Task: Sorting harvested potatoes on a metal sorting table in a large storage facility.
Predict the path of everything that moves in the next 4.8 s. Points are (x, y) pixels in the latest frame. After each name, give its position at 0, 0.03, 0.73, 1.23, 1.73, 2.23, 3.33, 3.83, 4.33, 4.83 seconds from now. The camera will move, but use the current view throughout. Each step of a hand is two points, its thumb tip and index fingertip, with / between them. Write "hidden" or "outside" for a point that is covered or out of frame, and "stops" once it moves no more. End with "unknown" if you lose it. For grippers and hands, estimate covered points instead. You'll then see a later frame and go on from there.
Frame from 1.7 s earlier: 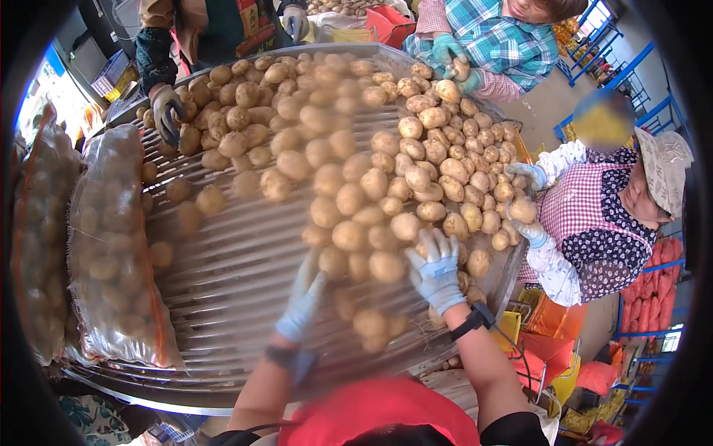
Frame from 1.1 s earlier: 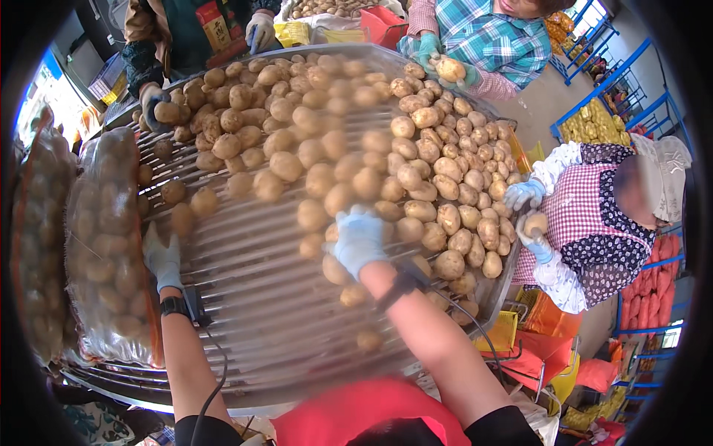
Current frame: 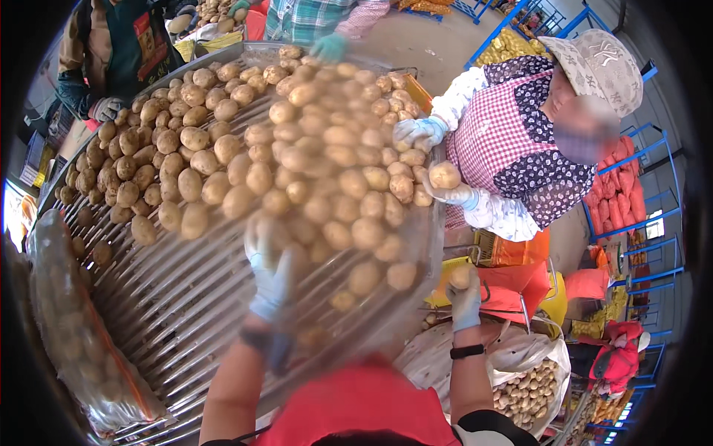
oblong potato: hidden hidden (369, 231) (369, 240) (405, 263) (367, 274) hidden hidden hidden hidden
left hand: (284, 249)/(255, 221) (293, 249)/(270, 219) (307, 347)/(280, 303) (328, 285)/(299, 239) (280, 290)/(267, 268) (321, 262)/(313, 237) (244, 248)/(237, 237) (126, 249)/(116, 244) (156, 197)/(150, 185) (182, 217)/(174, 205)
right hand: (470, 270)/(460, 268) (470, 270)/(462, 270) (338, 270)/(360, 234) (366, 245)/(378, 231) (431, 255)/(405, 256) (417, 283)/(430, 263) (291, 292)/(275, 277) (382, 233)/(384, 223) (378, 309)/(379, 294) (382, 305)/(382, 296)

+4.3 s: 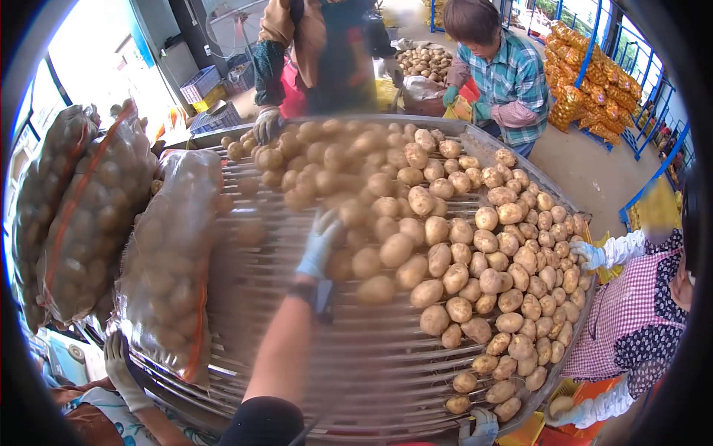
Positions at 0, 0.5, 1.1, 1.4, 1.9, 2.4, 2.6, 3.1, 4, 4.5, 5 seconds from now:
large potato: hidden hidden hidden hidden hidden hidden hidden (514, 343) (536, 284) (507, 277) (526, 333)
left hand: (339, 223)/(335, 208) (363, 259)/(360, 244) (376, 256)/(365, 241) (318, 218)/(305, 212) (317, 195)/(333, 189) (482, 269)/(480, 245) (502, 326)/(506, 298) (364, 299)/(358, 281) (404, 365)/(407, 341) (430, 380)/(435, 360) (450, 383)/(458, 366)
right hand: (464, 422)/(474, 410) (470, 420)/(474, 413) (467, 420)/(471, 413) (467, 423)/(471, 417) (465, 427)/(470, 420) (461, 424)/(465, 420) (461, 421)/(463, 417) (460, 420)/(462, 417) (520, 291)/(534, 272) (520, 271)/(513, 265) (522, 338)/(536, 317)

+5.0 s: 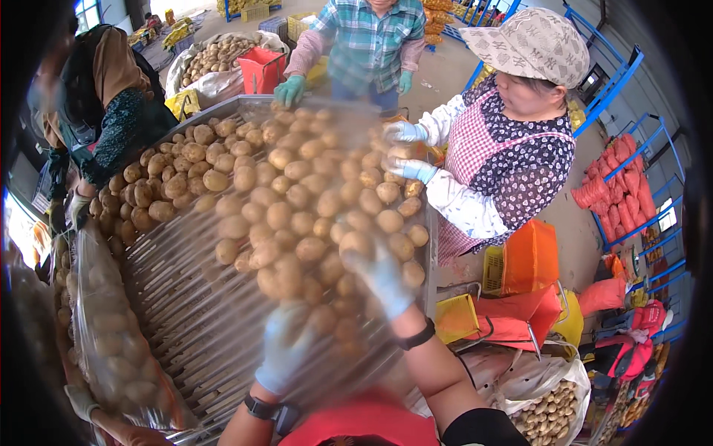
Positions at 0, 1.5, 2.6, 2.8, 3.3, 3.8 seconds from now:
oval potato: hidden hidden (326, 226) (353, 217) (349, 217) hidden
round potato: hidden hidden hidden hidden (374, 217) (423, 238)
left hand: (309, 327)/(305, 309) (231, 322)/(254, 314) (277, 348)/(278, 338) (266, 342)/(267, 335) (275, 328)/(278, 318) (306, 321)/(307, 311)
right hand: (343, 256)/(350, 229) (463, 311)/(465, 306) (329, 231)/(329, 215) (366, 208)/(352, 203) (377, 220)/(379, 219) (441, 235)/(409, 232)

